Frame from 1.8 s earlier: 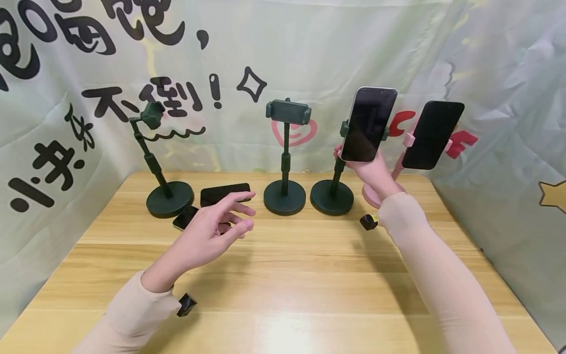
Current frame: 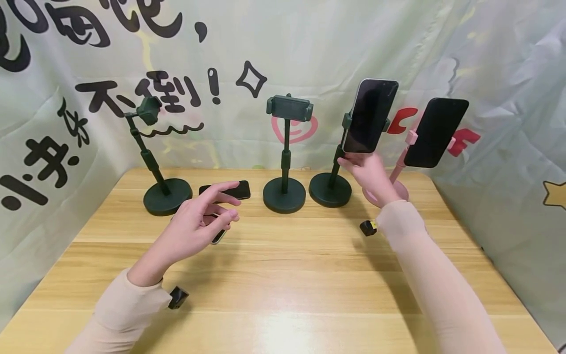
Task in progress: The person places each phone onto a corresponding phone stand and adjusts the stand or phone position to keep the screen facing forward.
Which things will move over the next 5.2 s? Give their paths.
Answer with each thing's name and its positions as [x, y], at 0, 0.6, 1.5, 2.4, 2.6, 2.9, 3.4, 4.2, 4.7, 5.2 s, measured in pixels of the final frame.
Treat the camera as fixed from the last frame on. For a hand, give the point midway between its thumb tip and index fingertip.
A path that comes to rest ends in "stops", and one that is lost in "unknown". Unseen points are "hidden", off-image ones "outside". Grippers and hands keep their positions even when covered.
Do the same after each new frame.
dark green phone stand: [286, 156] [286, 156] [286, 156] [285, 157] [285, 157] [285, 157] [287, 162] [279, 189] [280, 205] [278, 218]
left hand: [243, 201] [239, 198] [231, 195] [223, 199] [223, 199] [224, 201] [227, 202] [241, 209] [251, 216] [260, 223]
right hand: [345, 156] [336, 173] [307, 152] [287, 147] [285, 149] [283, 152] [285, 159] [276, 189] [277, 205] [275, 219]

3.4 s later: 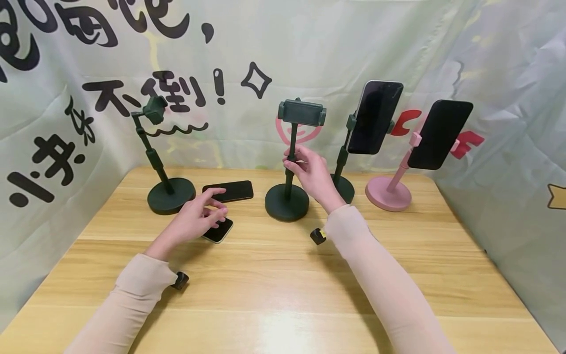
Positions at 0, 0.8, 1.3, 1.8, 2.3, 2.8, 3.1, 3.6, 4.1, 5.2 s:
dark green phone stand: [291, 162] [283, 189] [284, 205] [283, 218] [283, 226] [282, 222] [279, 216] [274, 216] stops
left hand: [230, 202] [245, 209] [255, 216] [264, 223] [271, 232] [271, 233] [269, 234] [269, 236] [267, 236] [227, 206]
right hand: [289, 160] [280, 189] [281, 205] [280, 219] [279, 226] [278, 222] [276, 216] [270, 217] [269, 218] [302, 209]

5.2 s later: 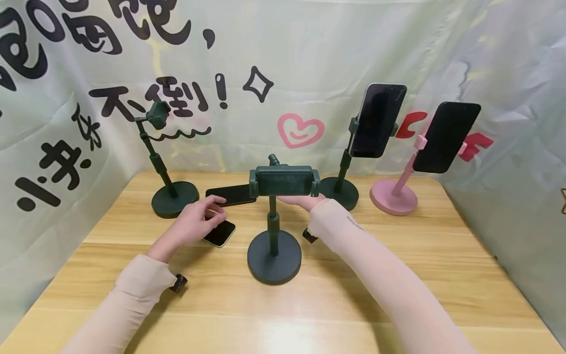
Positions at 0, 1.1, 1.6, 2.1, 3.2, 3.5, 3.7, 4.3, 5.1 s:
black smartphone: [231, 195] [229, 195] [234, 195] [246, 198] [277, 207] [278, 208] [281, 209] [285, 211] [300, 205]
left hand: [229, 210] [218, 198] [227, 199] [236, 199] [262, 203] [264, 203] [266, 201] [266, 201] [259, 193]
right hand: [305, 213] [294, 228] [299, 226] [309, 225] unknown

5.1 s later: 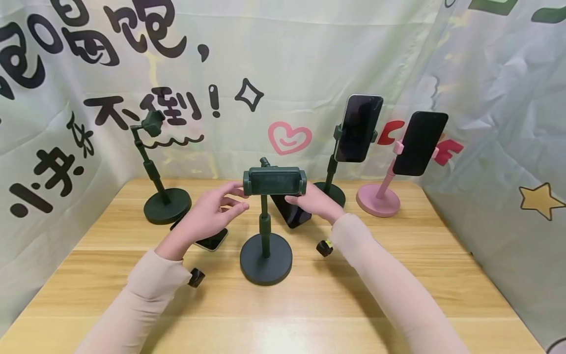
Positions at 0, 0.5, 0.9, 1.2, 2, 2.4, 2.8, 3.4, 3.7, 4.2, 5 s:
black smartphone: [290, 206] [293, 186] [300, 170] [304, 166] [323, 142] [335, 125] [351, 102] [341, 83] [308, 90] [302, 106] [298, 114]
left hand: [251, 196] [254, 190] [257, 185] [257, 184] stops
right hand: [286, 189] [295, 178] [302, 167] [307, 160] [327, 130] [338, 114] [354, 92] [341, 84] [311, 85] [302, 98] [299, 109]

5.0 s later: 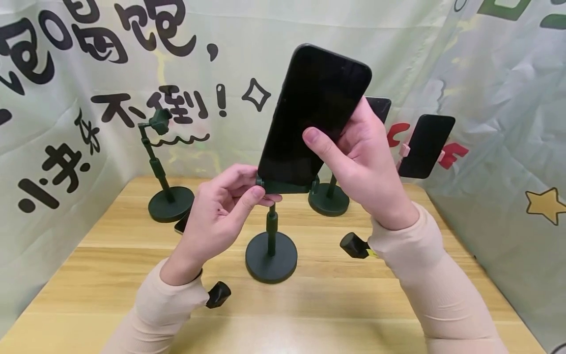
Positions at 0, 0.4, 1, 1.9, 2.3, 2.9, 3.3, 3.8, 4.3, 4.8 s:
black smartphone: [312, 116] [312, 124] [298, 136] [303, 144] [299, 161] [296, 171] [294, 171] stops
right hand: [313, 111] [310, 121] [298, 131] [315, 114] [310, 135] [307, 142] [297, 195] [272, 217] stops

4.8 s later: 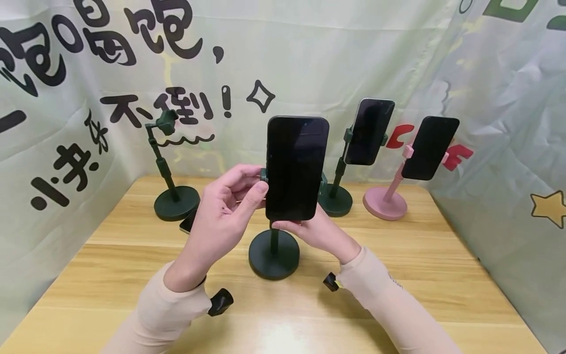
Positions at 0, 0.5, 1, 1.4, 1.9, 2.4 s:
dark green phone stand: [274, 228] [276, 211] [280, 195] [280, 185] [280, 174] [280, 166]
black smartphone: [295, 168] [297, 152] [296, 137] [295, 129] [295, 119] [293, 113]
left hand: [274, 181] [267, 177] [269, 181] [269, 188] [273, 198] [274, 207]
right hand: [276, 217] [279, 205] [280, 187] [280, 179] [280, 170] [280, 165]

